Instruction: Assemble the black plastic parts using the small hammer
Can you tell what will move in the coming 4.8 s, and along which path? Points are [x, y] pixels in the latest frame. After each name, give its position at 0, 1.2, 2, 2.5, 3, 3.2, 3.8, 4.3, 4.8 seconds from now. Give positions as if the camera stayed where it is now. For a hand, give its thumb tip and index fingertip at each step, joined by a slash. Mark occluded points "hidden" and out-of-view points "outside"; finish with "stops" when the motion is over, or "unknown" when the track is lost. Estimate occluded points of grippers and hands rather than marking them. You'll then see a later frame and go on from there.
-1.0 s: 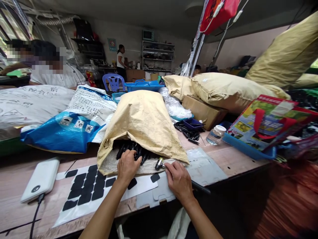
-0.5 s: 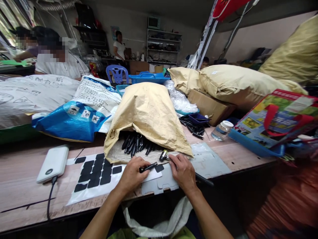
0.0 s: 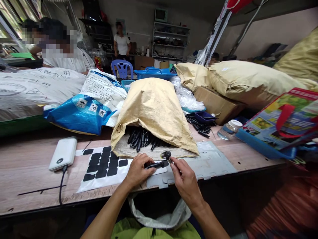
small hammer with black handle: [169, 159] [172, 153] [174, 154] [174, 154] [174, 154] [174, 154] [174, 154] [176, 151] [163, 164]
black plastic part: [155, 165] [154, 165] [155, 166] [163, 206] hidden hidden hidden hidden hidden
black plastic part: hidden hidden hidden hidden hidden [139, 145] [155, 159] [157, 161] [154, 163]
left hand: [154, 168]/[155, 165] [153, 168]/[153, 165] [156, 167]/[155, 167] [160, 207]/[160, 207] [152, 166]/[150, 168] [143, 148]/[138, 148] [152, 161]/[151, 160] [156, 163]/[154, 161] [155, 166]/[155, 164]
right hand: [174, 164]/[169, 157] [178, 158]/[173, 151] [178, 157]/[175, 152] [178, 157]/[175, 152] [179, 157]/[176, 152] [179, 157]/[176, 152] [179, 157]/[176, 152] [179, 156]/[175, 149] [168, 169]/[163, 160]

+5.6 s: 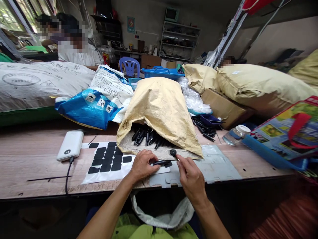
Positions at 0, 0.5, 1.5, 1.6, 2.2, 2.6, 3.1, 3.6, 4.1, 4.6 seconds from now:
small hammer with black handle: [175, 156] [177, 153] [178, 153] [178, 154] [178, 154] [178, 154] [170, 157] [161, 163] [173, 155] [176, 154]
black plastic part: hidden hidden hidden hidden [157, 155] [156, 164] stops
left hand: [157, 165]/[157, 163] [158, 167]/[157, 162] [169, 207]/[166, 206] [170, 180]/[165, 182] [156, 157]/[153, 155] [157, 166]/[155, 163] stops
right hand: [180, 162]/[176, 154] [183, 157]/[179, 152] [183, 157]/[180, 152] [183, 157]/[180, 152] [183, 157]/[180, 152] [182, 157]/[180, 152] [175, 161]/[170, 156] [167, 166]/[161, 159] [178, 159]/[173, 153] [180, 157]/[177, 153]

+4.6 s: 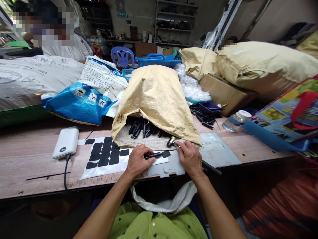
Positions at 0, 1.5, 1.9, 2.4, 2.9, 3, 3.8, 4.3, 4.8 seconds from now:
small hammer with black handle: [174, 144] [175, 144] [175, 144] [174, 144] [164, 155] [163, 155] [170, 145] [173, 144] [173, 144]
black plastic part: hidden [145, 129] [144, 130] [154, 155] [152, 157] [153, 157] [154, 157] [154, 157] [163, 188]
left hand: [154, 158]/[154, 155] [147, 134]/[145, 136] [146, 134]/[143, 133] [155, 157]/[154, 153] [154, 159]/[155, 155] [155, 159]/[155, 156] [153, 160]/[154, 156] [155, 161]/[154, 156] [164, 191]/[161, 191]
right hand: [179, 147]/[176, 143] [179, 147]/[176, 142] [179, 147]/[176, 142] [179, 147]/[176, 141] [169, 159]/[163, 153] [167, 160]/[162, 152] [175, 149]/[171, 144] [177, 146]/[175, 142] [177, 146]/[175, 142]

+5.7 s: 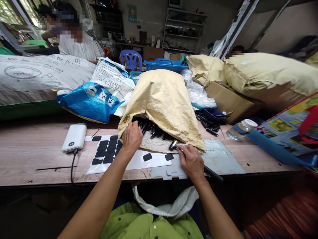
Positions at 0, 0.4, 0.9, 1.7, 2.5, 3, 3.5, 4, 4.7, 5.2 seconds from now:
small hammer with black handle: [177, 147] [177, 148] [177, 147] [178, 146] [167, 155] [175, 147] stops
black plastic part: hidden hidden [138, 131] [157, 156] [156, 156] [157, 157] [157, 157] hidden hidden hidden
left hand: [140, 128]/[140, 125] [136, 131]/[135, 130] [137, 133]/[136, 130] [156, 160]/[159, 155] [157, 160]/[159, 155] [155, 160]/[158, 155] [158, 161]/[159, 157] [159, 201]/[160, 197] [145, 128]/[142, 127] [155, 157]/[155, 154]
right hand: [181, 150]/[178, 146] [181, 150]/[178, 146] [181, 150]/[178, 146] [181, 150]/[177, 145] [171, 160]/[166, 152] [180, 150]/[177, 146] stops

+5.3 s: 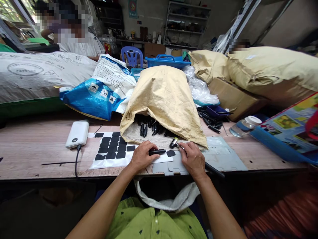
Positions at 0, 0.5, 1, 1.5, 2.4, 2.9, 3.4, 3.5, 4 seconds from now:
small hammer with black handle: [177, 145] [168, 148] [169, 148] [175, 144] stops
black plastic part: [157, 152] [156, 152] [156, 152] [156, 153] [168, 171] hidden hidden hidden hidden
left hand: [158, 154]/[157, 151] [157, 155]/[157, 151] [157, 155]/[158, 152] [156, 156]/[157, 152] [168, 174]/[169, 173] [162, 198]/[161, 195] [143, 127]/[141, 129] [144, 128]/[140, 129] [159, 150]/[158, 148]
right hand: [182, 148]/[179, 144] [172, 152]/[167, 145] [172, 153]/[167, 147] [179, 147]/[175, 143] stops

